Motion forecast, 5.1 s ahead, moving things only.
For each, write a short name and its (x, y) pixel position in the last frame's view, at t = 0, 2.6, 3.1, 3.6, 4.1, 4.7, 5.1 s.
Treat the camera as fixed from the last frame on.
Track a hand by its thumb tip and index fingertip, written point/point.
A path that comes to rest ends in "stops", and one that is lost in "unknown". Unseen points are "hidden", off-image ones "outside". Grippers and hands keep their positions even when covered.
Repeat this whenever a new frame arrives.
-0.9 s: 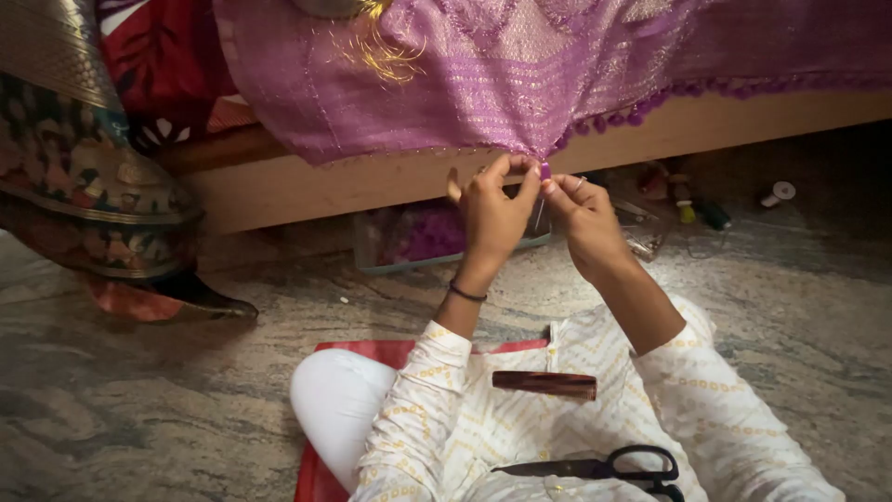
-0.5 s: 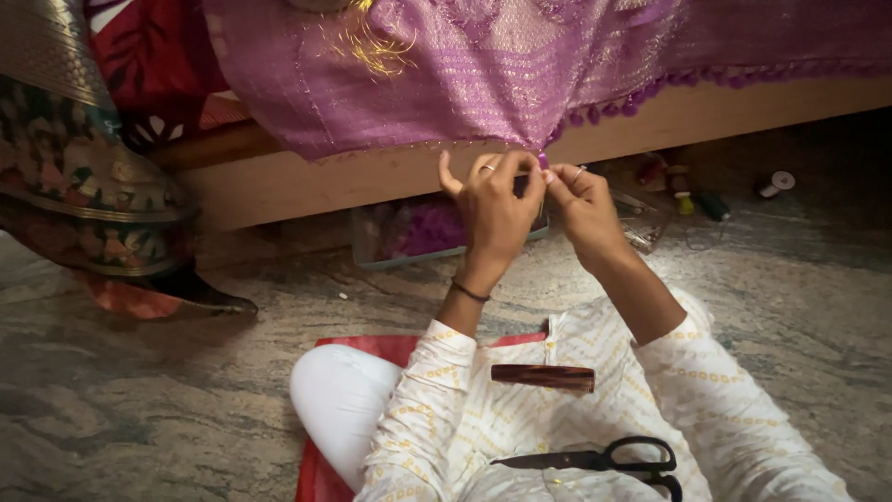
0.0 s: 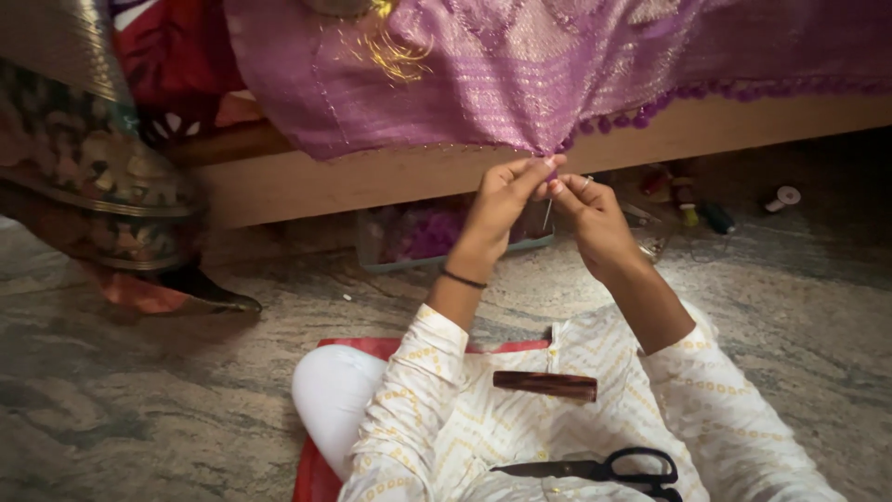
purple thread tassel: (552, 167) (528, 153) (525, 156) (532, 153) (543, 155) (536, 160) (531, 156)
purple silk saree: (537, 70) (523, 57) (529, 56) (527, 62) (532, 74) (529, 56) (533, 49)
left hand: (547, 165)/(562, 164) (534, 159)/(537, 165) (532, 162)/(535, 165) (535, 158)/(540, 163) (544, 160)/(547, 156) (536, 162)/(541, 166) (535, 165)/(539, 163)
right hand: (555, 185)/(541, 188) (671, 478)/(668, 466) (702, 348)/(688, 341) unknown

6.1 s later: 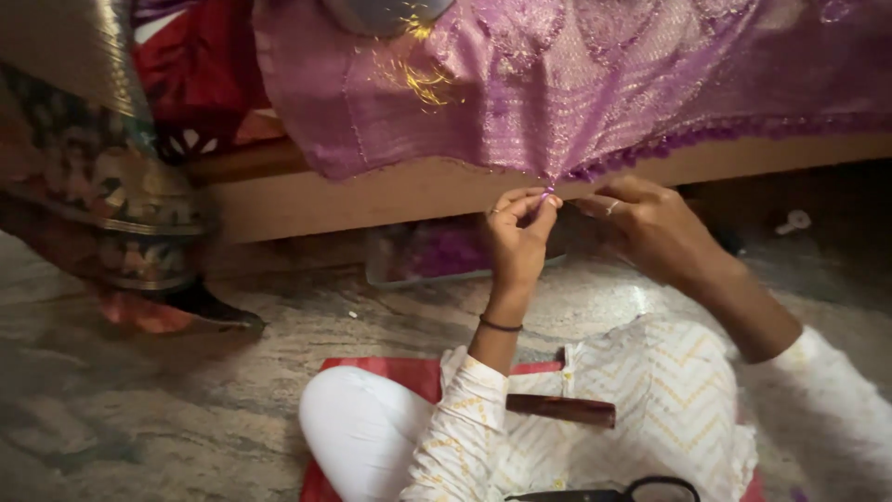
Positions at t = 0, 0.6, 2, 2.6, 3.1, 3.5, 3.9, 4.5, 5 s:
purple silk saree: (555, 86) (546, 90) (542, 77) (554, 77) (556, 75) (561, 76) (550, 79) (554, 97) (549, 103)
left hand: (553, 201)/(557, 198) (548, 198)/(546, 197) (542, 200)/(541, 199) (553, 196)/(549, 200) (558, 194)/(549, 200) (565, 203)/(547, 198) (543, 189)/(542, 182) (570, 195)/(565, 187) (552, 176)/(544, 178)
right hand: (597, 233)/(577, 203) (561, 187)/(557, 176) (557, 208)/(554, 194) (568, 195)/(564, 189) (569, 190)/(566, 184) (574, 185)/(572, 186) (576, 186)/(574, 190) (578, 192)/(578, 182) (588, 196)/(596, 197)

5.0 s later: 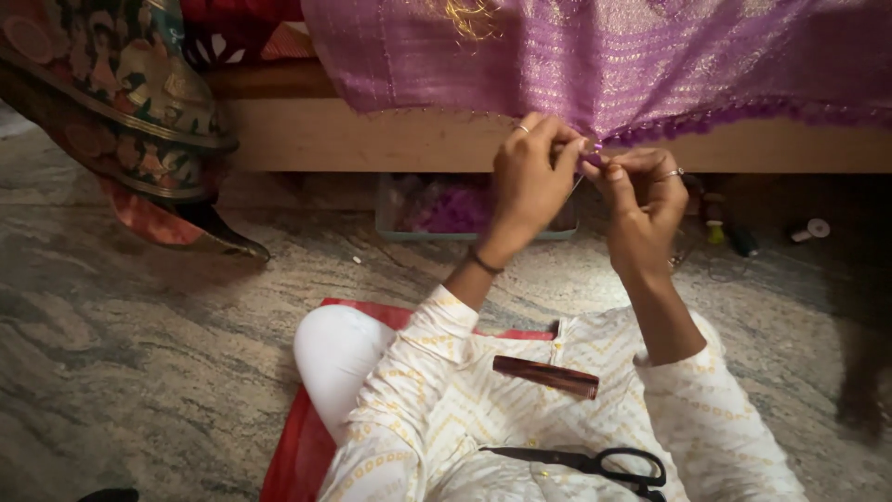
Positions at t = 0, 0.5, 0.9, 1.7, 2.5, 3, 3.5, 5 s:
black scissors: (585, 463) (585, 463) (585, 463) (585, 463) (585, 463) (585, 463) (594, 461) (679, 256)
purple thread tassel: (591, 156) (595, 157) (599, 158) (614, 153) (634, 162) (615, 143) (599, 150) hidden
thin metal needle: (574, 185) hidden hidden hidden (613, 193) hidden hidden hidden
purple silk saree: (592, 59) (593, 60) (597, 59) (596, 65) (605, 49) (605, 58) (601, 65) (608, 76)
left hand: (581, 140)/(572, 141) (608, 154)/(605, 141) (599, 136)/(594, 133) (598, 124)/(594, 126) (650, 127)/(642, 128) (611, 155)/(603, 165) (590, 156)/(583, 155) (585, 142)/(591, 146)
right hand: (616, 165)/(624, 167) (628, 145)/(630, 137) (619, 136)/(617, 129) (654, 135)/(659, 134) (666, 131)/(673, 122) (619, 173)/(625, 172) (629, 454)/(625, 441) (717, 309)/(705, 331)

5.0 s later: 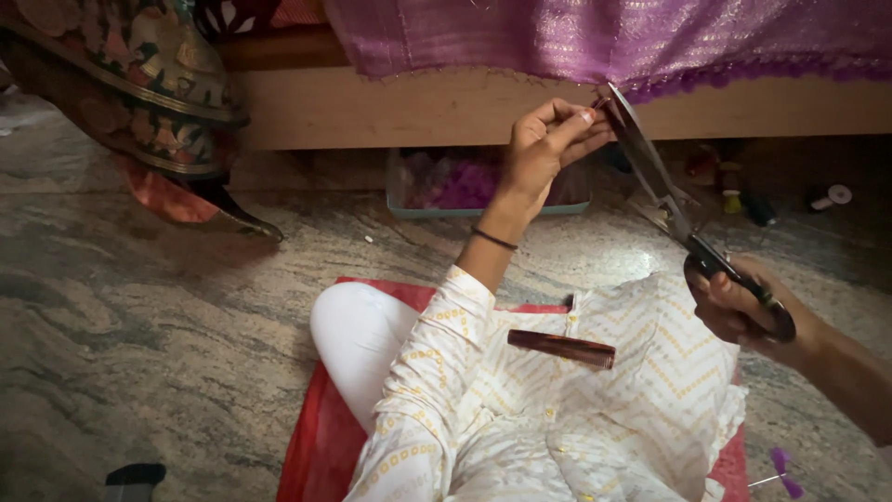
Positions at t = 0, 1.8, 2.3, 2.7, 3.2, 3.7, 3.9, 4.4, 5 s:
black scissors: (683, 226) hidden hidden hidden (602, 423) (586, 430) stops
brown comb: (560, 347) (560, 347) (560, 347) (560, 347) (560, 347) (535, 332) (558, 282) (642, 104) hidden
purple thread tassel: hidden (587, 107) (582, 109) (591, 115) (591, 71) (591, 71) (573, 93) (587, 111) (587, 110)
purple silk saree: (606, 39) (596, 37) (596, 37) (596, 37) (596, 37) (596, 37) (583, 29) (606, 21) (598, 16)
left hand: (585, 113)/(590, 118) (579, 155)/(582, 157) (573, 156)/(571, 158) (570, 161)/(570, 166) (530, 312)/(521, 317) (560, 149)/(552, 136) (573, 82)/(574, 77) (594, 89)/(603, 94) (589, 85)/(603, 91)

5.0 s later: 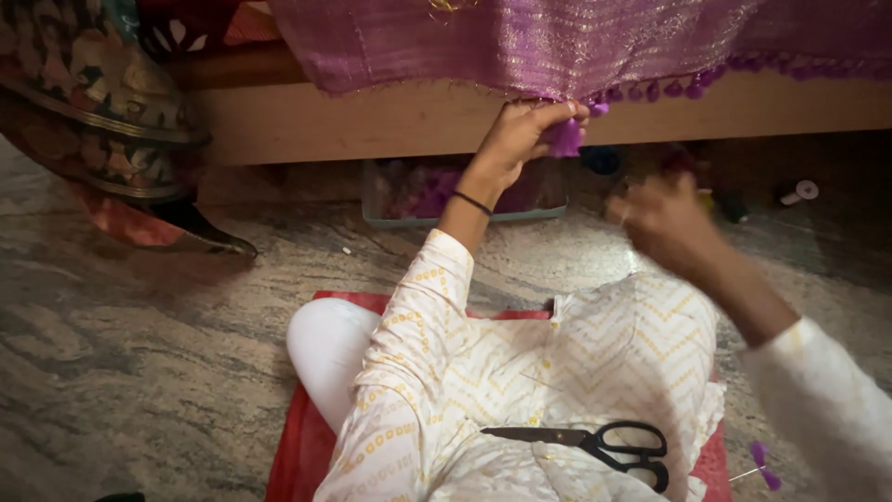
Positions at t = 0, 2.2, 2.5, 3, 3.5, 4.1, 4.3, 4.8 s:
black scissors: (585, 439) (585, 439) (585, 439) (598, 428) (730, 192) (689, 130) (690, 128) (682, 134)
purple thread tassel: (564, 137) (575, 115) (580, 117) (587, 115) (582, 98) stops
purple silk saree: (571, 45) (578, 12) (582, 18) (553, 15) (539, 20) (477, 38) (477, 41) (400, 33)
right hand: (630, 224)/(613, 210) (885, 142)/(793, 44) (644, 437)/(643, 423) (657, 457)/(627, 426) (735, 274)/(746, 214) (711, 212)/(744, 154) (706, 214)/(730, 149) (709, 205)/(738, 161)

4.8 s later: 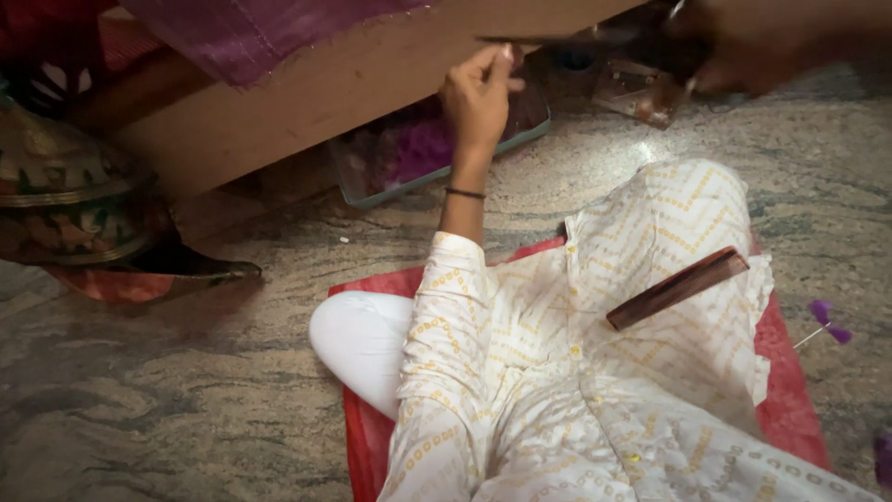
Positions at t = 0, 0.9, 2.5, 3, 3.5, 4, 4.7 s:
black scissors: (613, 39) (635, 372) (582, 364) stops
thin metal needle: (554, 324) (554, 324) (554, 324) (554, 324) hidden hidden (536, 301)
small clear bag of purple beads: (882, 457) (882, 457) (882, 457) (882, 457) (882, 457) (882, 457) (807, 314)
purple silk saree: (279, 25) (279, 25) outside outside outside hidden hidden
left hand: (506, 47)/(514, 56) (424, 123)/(411, 133) (467, 29)/(469, 8) (506, 34)/(495, 16) (421, 28)/outside (489, 289)/(495, 272) (523, 298)/(523, 288)
right hand: (668, 105)/(691, 43) (701, 402)/(675, 381) unknown

